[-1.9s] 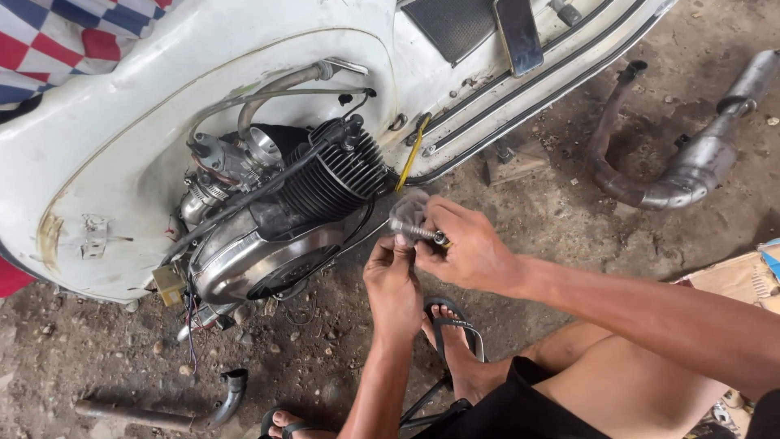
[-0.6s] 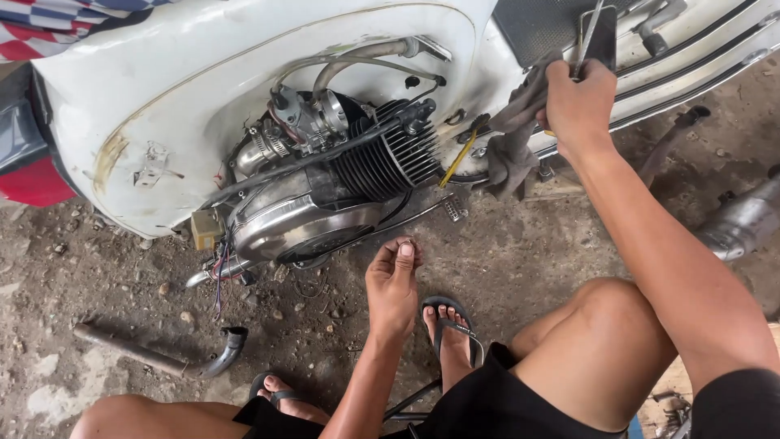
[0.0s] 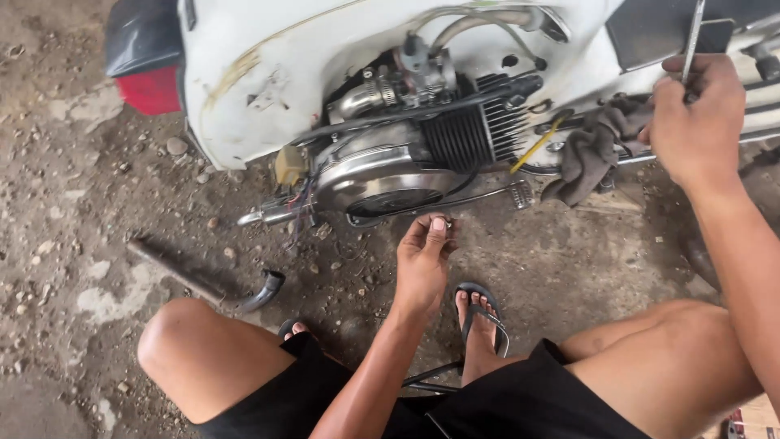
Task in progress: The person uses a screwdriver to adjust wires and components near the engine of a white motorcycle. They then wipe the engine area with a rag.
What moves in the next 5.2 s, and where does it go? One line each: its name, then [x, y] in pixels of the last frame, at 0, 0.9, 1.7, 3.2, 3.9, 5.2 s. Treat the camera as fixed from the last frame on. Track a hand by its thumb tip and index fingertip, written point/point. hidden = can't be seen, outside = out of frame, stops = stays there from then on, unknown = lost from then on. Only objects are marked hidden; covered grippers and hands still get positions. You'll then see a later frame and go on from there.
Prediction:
yellow-handled screwdriver: [689, 67] [383, 273] [372, 264] [463, 224] [469, 220] [452, 229]
small metal screw: [448, 224] [356, 236] [348, 214] [435, 195] hidden [435, 190]
left hand: [440, 224]/[445, 223] [342, 232]/[355, 228] [340, 210]/[355, 211] [436, 198]/[436, 200] [422, 204]/[424, 192] [437, 195]/[439, 193]
right hand: [671, 82]/[671, 71] [398, 288]/[372, 267] [377, 283]/[362, 246] [461, 227]/[457, 195] [468, 230]/[462, 195] [449, 246]/[462, 231]

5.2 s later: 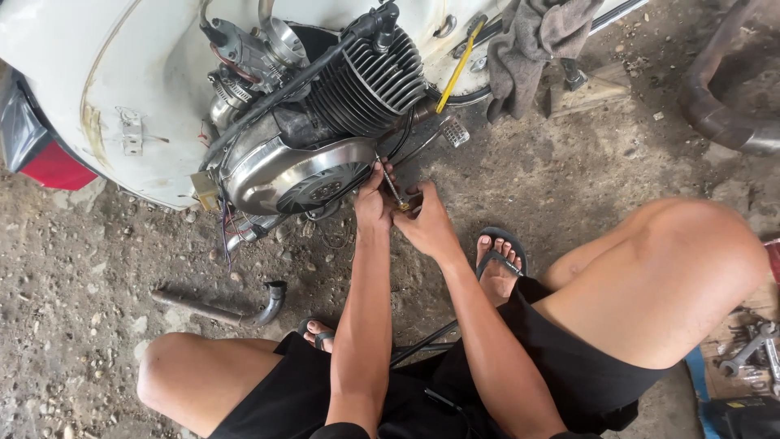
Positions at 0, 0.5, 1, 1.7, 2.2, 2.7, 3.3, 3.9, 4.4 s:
left hand: [380, 163]/[384, 160] [386, 172]/[390, 162] [386, 170]/[386, 163] [387, 168]/[392, 163] [393, 171]/[393, 171] [393, 175]/[396, 171] [393, 174]/[399, 167] [392, 171]/[393, 167] [391, 169]/[393, 165]
right hand: [397, 213]/[410, 193] [395, 204]/[408, 200] [407, 200]/[402, 210] [401, 202]/[396, 210] [391, 208]/[413, 200] [405, 196]/[403, 206] [418, 197]/[403, 213] [415, 199]/[404, 215] [401, 201]/[405, 200]

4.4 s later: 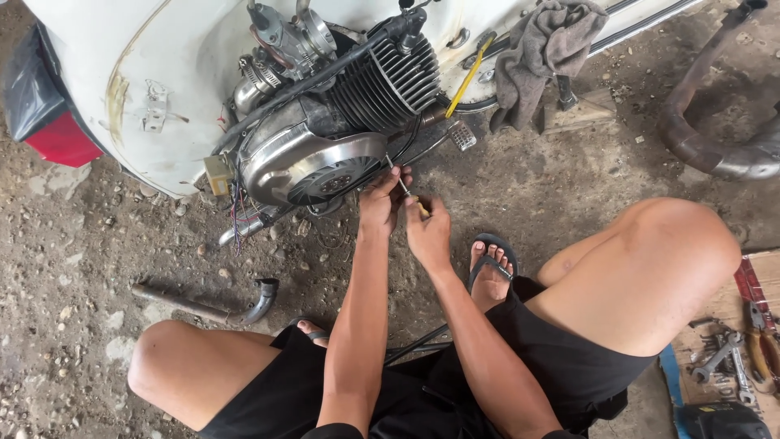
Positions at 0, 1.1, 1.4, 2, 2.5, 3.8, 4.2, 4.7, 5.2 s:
right hand: [409, 199]/[411, 199] [424, 195]/[411, 213] [416, 197]/[408, 211] [406, 199]/[411, 197] [410, 197]/[411, 196] [420, 196]/[406, 215] [398, 204]/[418, 194] [413, 194]/[412, 198] [406, 194]/[414, 195]

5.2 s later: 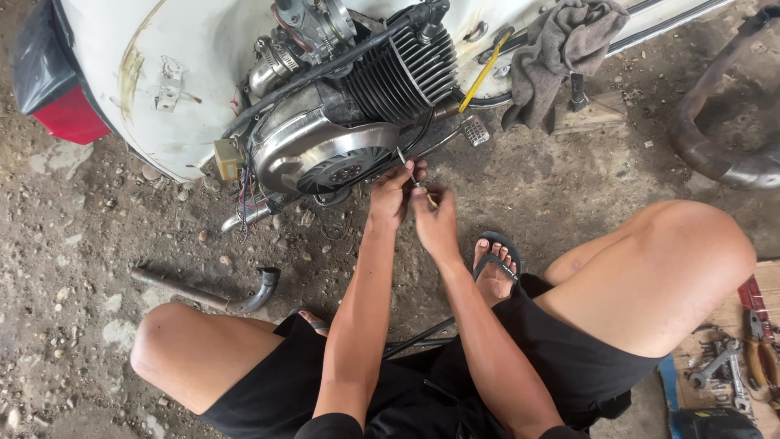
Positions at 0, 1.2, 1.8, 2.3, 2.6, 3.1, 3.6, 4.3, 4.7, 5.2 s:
right hand: [417, 188]/[425, 190] [415, 196]/[428, 188] [408, 196]/[425, 188] [428, 185]/[415, 201] [420, 186]/[420, 193] [422, 189]/[413, 200] [413, 183]/[414, 186] [413, 183]/[404, 187] [419, 178]/[416, 186] [408, 193]/[405, 181]

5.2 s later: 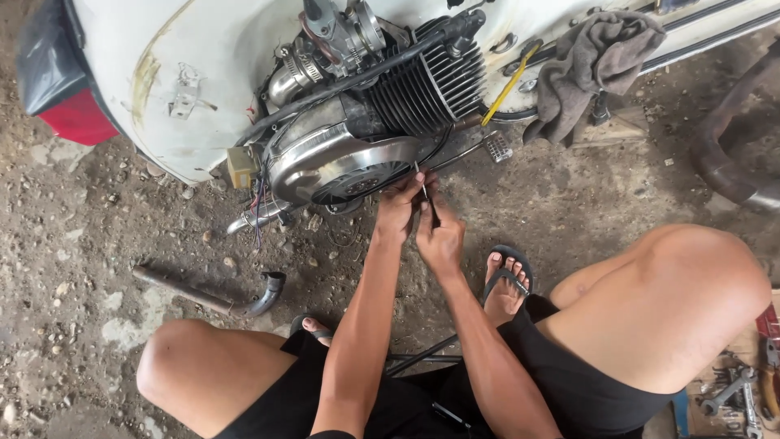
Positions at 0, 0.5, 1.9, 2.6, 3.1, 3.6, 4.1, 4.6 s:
yellow-handled screwdriver: [427, 196] [427, 200] [427, 193] [426, 205] [332, 246] [306, 239] [293, 232] [292, 235]
left hand: [427, 174]/[427, 168] [430, 175]/[427, 172] [426, 175]/[430, 175] [428, 187]/[432, 190] [323, 240]/[340, 231] [295, 227]/[304, 216] [285, 226]/[295, 228] [281, 227]/[293, 240]
right hand: [426, 210]/[424, 197] [439, 202]/[427, 207] [432, 193]/[423, 194] [432, 208]/[426, 209] [334, 269]/[333, 258] [306, 253]/[307, 238] [293, 258]/[292, 234] [293, 249]/[295, 236]

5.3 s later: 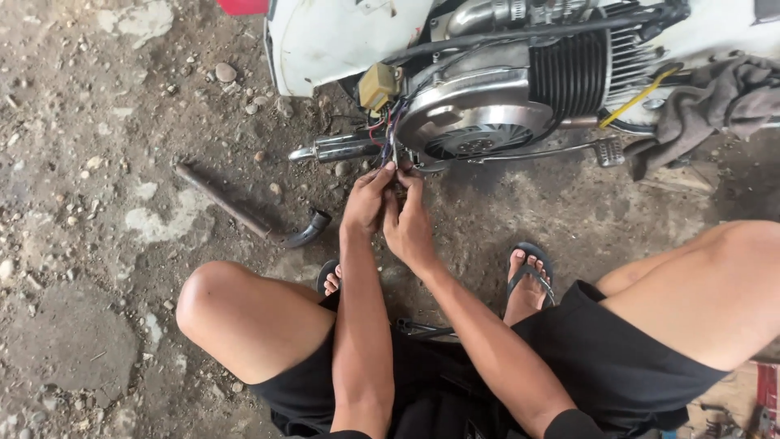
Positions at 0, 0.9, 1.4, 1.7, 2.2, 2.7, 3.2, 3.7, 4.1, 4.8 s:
yellow-handled screwdriver: [397, 174] [542, 152] [539, 138] [541, 136] [544, 158] [514, 168] [523, 172] [391, 151] [330, 157] [321, 160]
left hand: [395, 163]/[404, 172] [436, 166]/[426, 150] [433, 172]/[423, 149] [433, 170]/[425, 147] [395, 173]/[405, 176] [450, 174]/[476, 193] [299, 157]/[298, 161] [300, 77]/[272, 45] [290, 73]/[278, 46] [277, 49]/[267, 36]
right hand: [388, 190]/[396, 173] [526, 155]/[548, 127] [522, 144]/[547, 104] [524, 145]/[549, 101] [523, 166]/[535, 142] [499, 182]/[497, 155] [504, 185]/[503, 152] [374, 164]/[363, 136] [317, 172]/[308, 150] [310, 173]/[302, 152]

